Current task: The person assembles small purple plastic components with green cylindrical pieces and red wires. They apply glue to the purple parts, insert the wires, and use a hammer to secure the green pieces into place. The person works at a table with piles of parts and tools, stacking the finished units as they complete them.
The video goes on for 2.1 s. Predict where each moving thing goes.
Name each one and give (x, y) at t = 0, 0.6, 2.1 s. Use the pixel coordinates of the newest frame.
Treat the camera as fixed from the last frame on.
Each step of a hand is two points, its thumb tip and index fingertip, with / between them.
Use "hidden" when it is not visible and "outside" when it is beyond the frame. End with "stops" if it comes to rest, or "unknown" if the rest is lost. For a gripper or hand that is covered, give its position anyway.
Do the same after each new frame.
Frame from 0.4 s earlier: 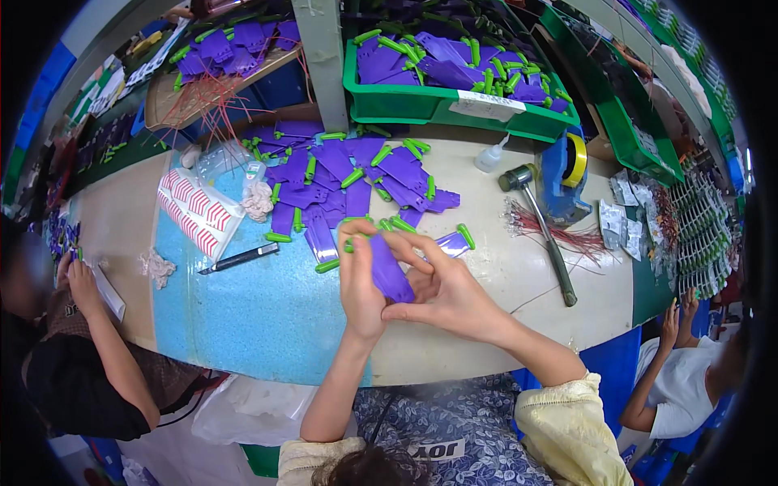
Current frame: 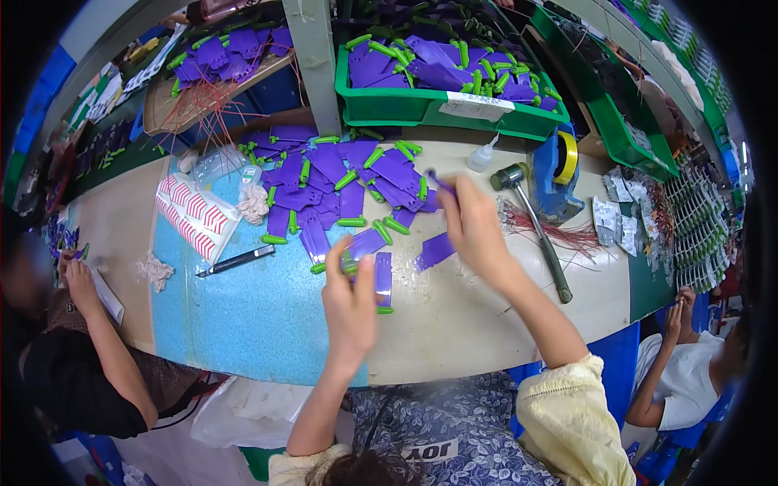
stack of purple plastic parts with green ends: (383, 282) (397, 271) (398, 301)
purple plastic part with green end: (441, 183) (440, 292) hidden
left hand: (379, 255)/(378, 246) (399, 241)/(412, 250) (387, 267)/(414, 261)
right hand: (426, 205)/(433, 193) (433, 276)/(422, 256) (430, 324)/(408, 287)

